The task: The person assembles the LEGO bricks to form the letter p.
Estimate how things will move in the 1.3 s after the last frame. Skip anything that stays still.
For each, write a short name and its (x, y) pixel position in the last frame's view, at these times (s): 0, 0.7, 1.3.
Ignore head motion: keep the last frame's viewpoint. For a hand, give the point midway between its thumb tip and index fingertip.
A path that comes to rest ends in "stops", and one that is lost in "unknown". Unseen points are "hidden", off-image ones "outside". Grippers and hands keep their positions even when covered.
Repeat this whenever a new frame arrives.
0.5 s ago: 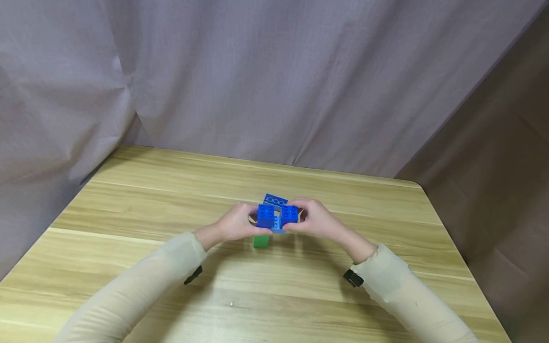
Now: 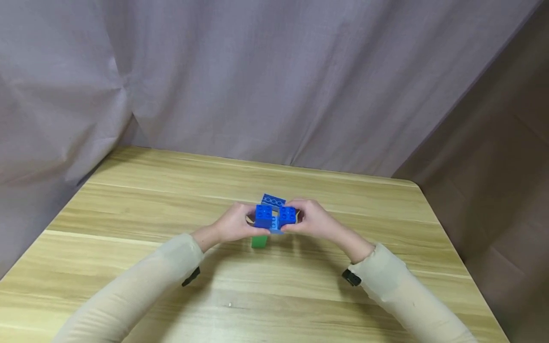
right hand: (290, 221) (293, 214) (302, 195)

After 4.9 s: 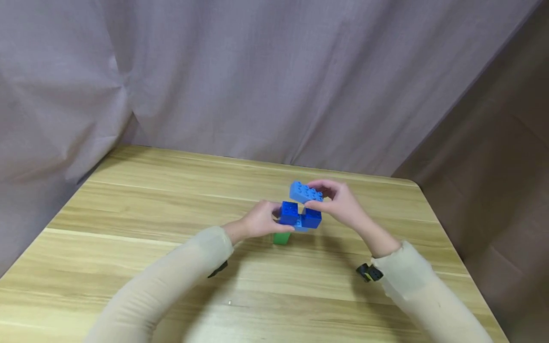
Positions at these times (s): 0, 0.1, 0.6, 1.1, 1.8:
light blue 2x4 LEGO brick: (306, 193) (305, 196) (300, 203) stops
right hand: (315, 195) (313, 197) (308, 203) stops

